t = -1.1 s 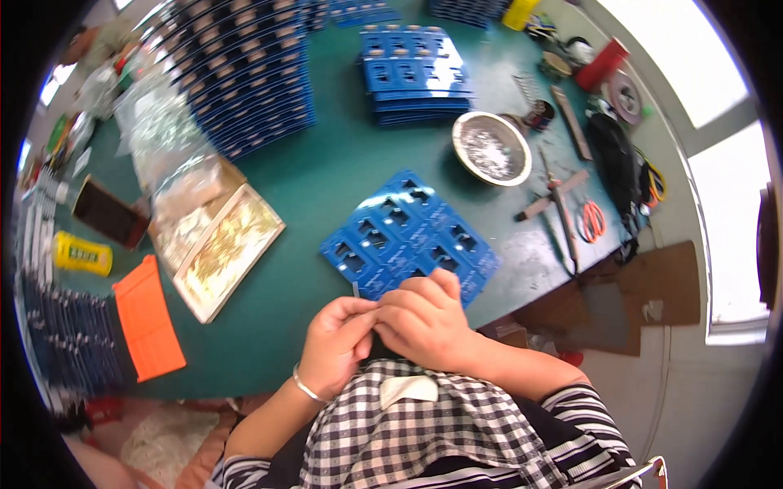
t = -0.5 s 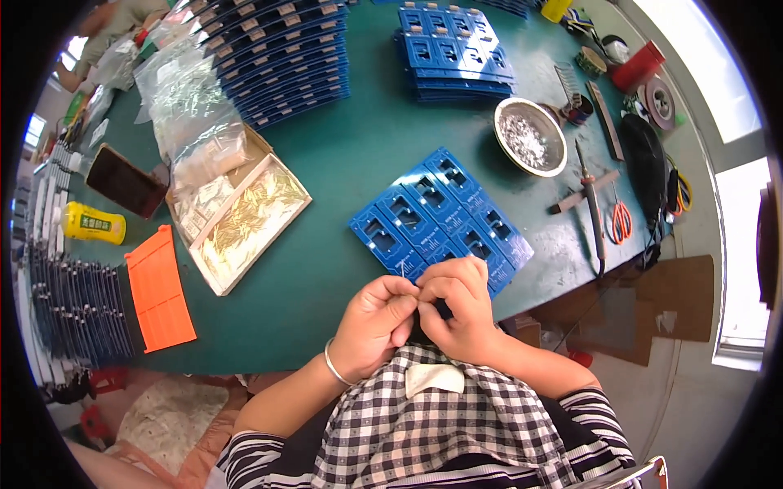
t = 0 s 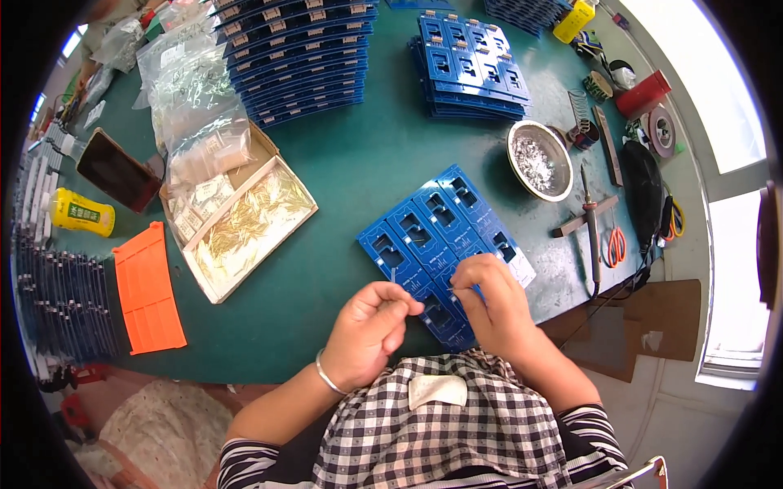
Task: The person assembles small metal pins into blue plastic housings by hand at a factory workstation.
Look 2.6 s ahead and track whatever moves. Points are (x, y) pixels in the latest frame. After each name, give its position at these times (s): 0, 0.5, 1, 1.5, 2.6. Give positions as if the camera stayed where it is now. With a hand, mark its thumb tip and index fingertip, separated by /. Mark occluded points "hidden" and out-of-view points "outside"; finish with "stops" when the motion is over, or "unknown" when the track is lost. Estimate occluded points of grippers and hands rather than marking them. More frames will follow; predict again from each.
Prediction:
dark red tape roll: (662, 130) (662, 130) (662, 130) (662, 130) (602, 120)
small bunch of metal pins: (394, 278) (371, 278) (362, 278) (294, 269) hidden
small metal pin: (451, 289) (434, 297) hidden hidden hidden
left hand: (402, 307)/(406, 299) (390, 313)/(389, 297) (384, 313)/(384, 297) (310, 292)/(305, 275) (247, 287)/(241, 275)
right hand: (457, 290)/(464, 286) (442, 298)/(443, 291) (438, 304)/(443, 302) (436, 332)/(429, 292) (613, 126)/(616, 119)

